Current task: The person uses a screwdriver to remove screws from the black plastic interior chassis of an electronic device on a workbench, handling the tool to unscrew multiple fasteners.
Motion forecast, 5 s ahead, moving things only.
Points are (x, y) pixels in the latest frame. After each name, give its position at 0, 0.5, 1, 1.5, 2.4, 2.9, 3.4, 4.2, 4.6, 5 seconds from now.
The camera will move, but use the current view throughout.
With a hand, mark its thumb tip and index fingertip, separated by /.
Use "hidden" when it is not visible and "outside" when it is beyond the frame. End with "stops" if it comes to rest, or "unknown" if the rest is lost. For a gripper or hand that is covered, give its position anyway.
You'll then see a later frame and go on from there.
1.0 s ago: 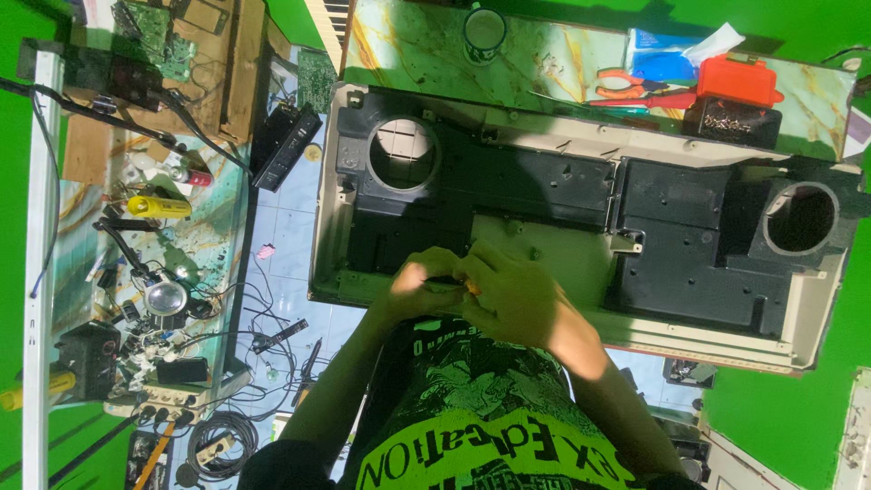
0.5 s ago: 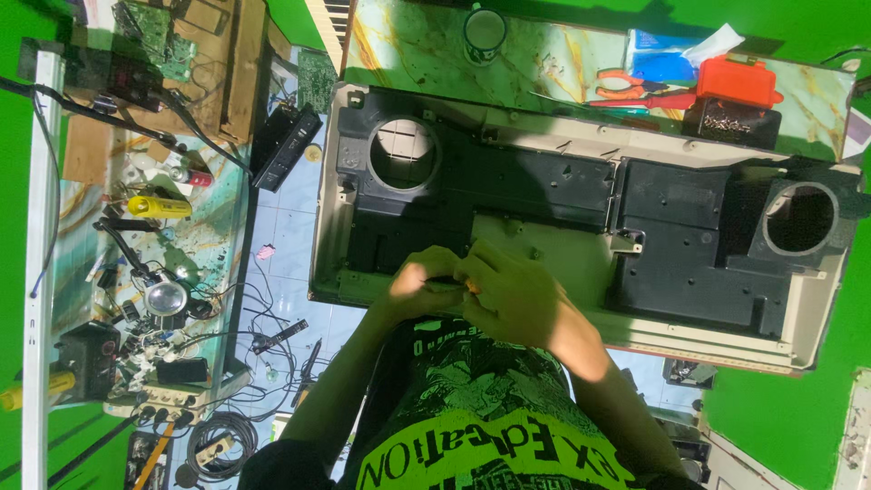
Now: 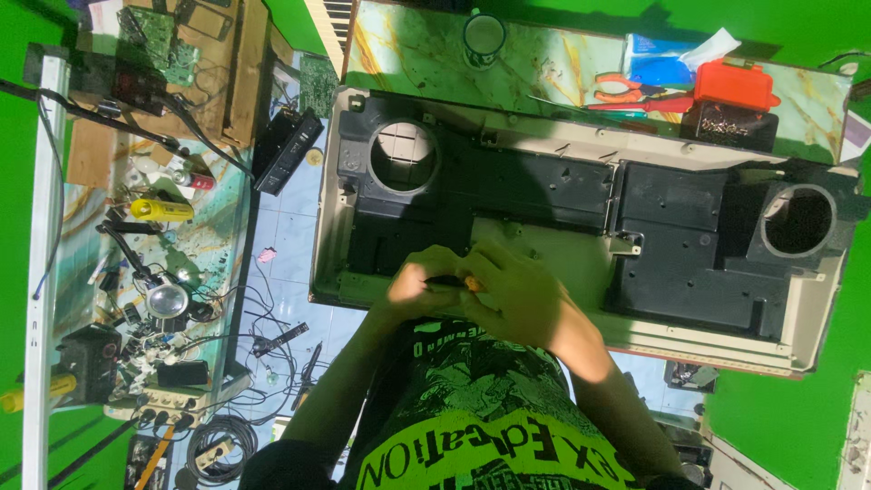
orange and black screwdriver: (463, 283) (473, 272) (495, 251) (532, 238) (555, 182) (542, 192) (548, 201) (536, 218) (542, 212) (542, 210)
left hand: (465, 301)/(466, 273) (469, 290)/(468, 264) (487, 276)/(488, 244) (524, 259)/(529, 234) (542, 278)/(553, 285) (534, 283)/(535, 296) (537, 289)/(524, 304) (508, 225)/(510, 245) (501, 223)/(516, 232) (498, 220)/(516, 222)
right hand: (463, 299)/(463, 270) (508, 270)/(491, 248) (504, 271)/(498, 254) (517, 265)/(515, 260) (532, 227)/(521, 233) (522, 232)/(516, 246) (523, 233)/(519, 247) (516, 243)/(503, 249) (520, 237)/(518, 241) (515, 236)/(517, 240)

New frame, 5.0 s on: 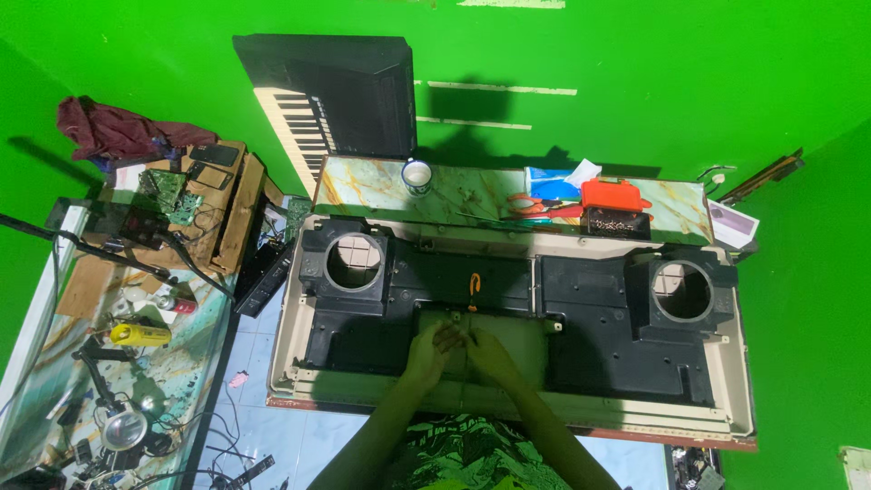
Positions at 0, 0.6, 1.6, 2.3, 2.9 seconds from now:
left hand: (440, 314)/(456, 316) (445, 308)/(465, 307) (496, 332)/(515, 315) (531, 342)/(541, 312) (587, 338)/(605, 308)
right hand: (455, 327)/(461, 332) (458, 330)/(467, 325) (497, 347)/(498, 336) (530, 344)/(533, 330) (600, 317)/(605, 317)

